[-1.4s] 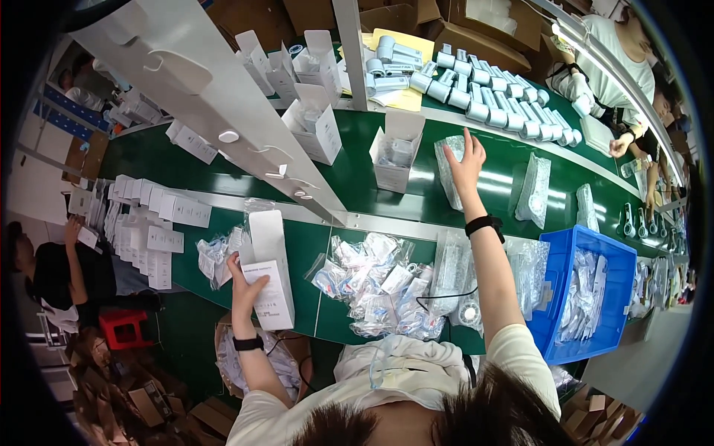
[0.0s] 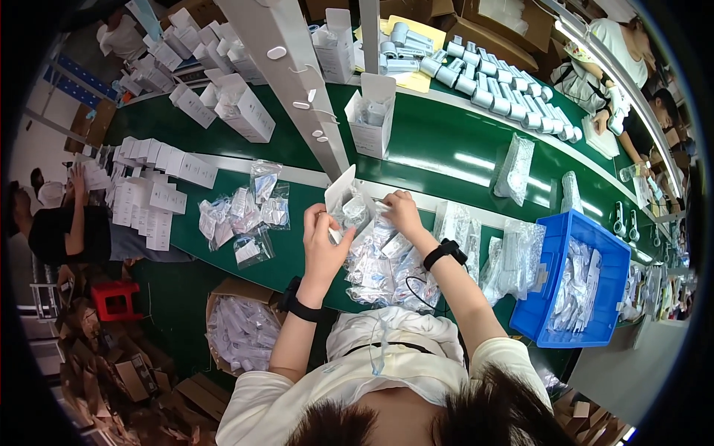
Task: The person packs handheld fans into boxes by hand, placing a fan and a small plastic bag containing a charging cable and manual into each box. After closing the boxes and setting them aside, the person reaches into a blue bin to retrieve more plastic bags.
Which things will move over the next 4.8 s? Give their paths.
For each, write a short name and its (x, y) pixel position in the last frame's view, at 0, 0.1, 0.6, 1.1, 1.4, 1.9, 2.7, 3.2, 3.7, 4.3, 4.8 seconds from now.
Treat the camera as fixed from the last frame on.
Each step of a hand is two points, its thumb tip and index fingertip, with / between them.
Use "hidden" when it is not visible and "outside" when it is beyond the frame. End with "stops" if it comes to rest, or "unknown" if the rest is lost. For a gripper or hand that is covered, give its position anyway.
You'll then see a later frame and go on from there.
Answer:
white open product box: (348, 207) (347, 208) (338, 208) (351, 210) (376, 210) (411, 120) (396, 111) stops
bubble-wrapped handheld fan: (355, 210) (353, 210) (343, 212) (352, 214) (374, 212) (415, 114) (401, 104) hidden hidden hidden hidden
small plastic bag with cable and manual: (383, 209) (393, 203) (349, 215) (350, 223) (374, 226) hidden hidden hidden hidden hidden hidden
white open product box: (168, 197) (168, 197) (168, 197) (168, 197) (168, 197) (168, 197) (168, 197) (168, 197) (159, 201) (256, 170) (239, 148)
left hand: (352, 233)/(333, 225) (346, 230)/(333, 224) (325, 217)/(321, 216) (334, 215)/(331, 214) (352, 227)/(349, 219) (355, 288)/(342, 258) (386, 261)/(383, 219) (290, 259)/(263, 240) (173, 208)/(144, 212) (189, 235)/(169, 216) (123, 242)/(121, 245)
right hand: (388, 215)/(386, 199) (396, 209)/(398, 193) (355, 236)/(351, 220) (360, 253)/(357, 210) (375, 243)/(380, 188) (404, 134)/(435, 107) (414, 277)/(424, 249) (419, 274)/(423, 244) (223, 237)/(212, 214) (246, 202)/(265, 176) (254, 191)/(260, 161)

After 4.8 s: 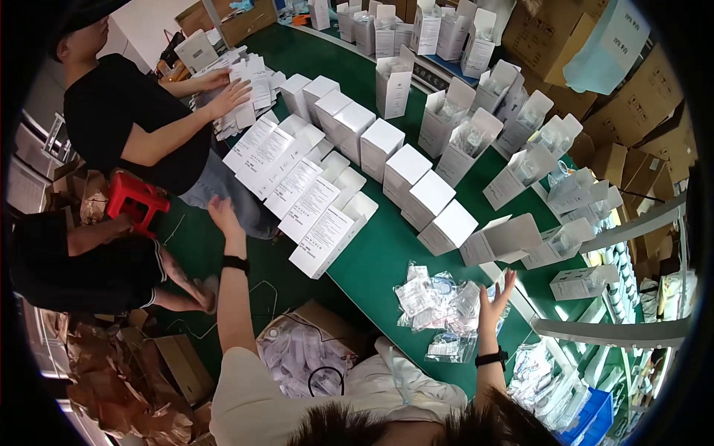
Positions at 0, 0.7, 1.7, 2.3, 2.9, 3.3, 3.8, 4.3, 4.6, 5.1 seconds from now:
white open product box: (499, 242) (499, 242) (499, 242) (495, 322) (542, 378) (536, 363) (542, 357) (530, 345) (510, 358) (516, 357)
row of open white boxes: (297, 192) (303, 191) (364, 246) stops
bubble-wrapped handheld fan: (581, 323) (581, 323) (581, 323) (581, 323) (581, 323) (544, 263) (552, 342) (501, 327) (474, 335) (482, 332)
bubble-wrapped handheld fan: (593, 358) (593, 358) (593, 358) (593, 358) (593, 358) (593, 358) (593, 358) (593, 358) (563, 315) (537, 409)
left hand: (229, 197)/(220, 194) (233, 159)/(238, 157) (232, 207)/(228, 203) (380, 319)/(384, 320) (512, 395)/(548, 363) (515, 380)/(541, 358) (525, 370)/(538, 356) (513, 370)/(528, 358) (499, 375)/(506, 361) (503, 374)/(512, 360)
right hand: (481, 289)/(511, 271) (329, 266)/(353, 246) (481, 288)/(519, 281) (481, 333)/(518, 312) (563, 380)/(581, 359) (552, 284)/(565, 275) (583, 372)/(597, 356) (544, 374)/(561, 365) (575, 338)/(589, 331) (555, 405)/(568, 395)

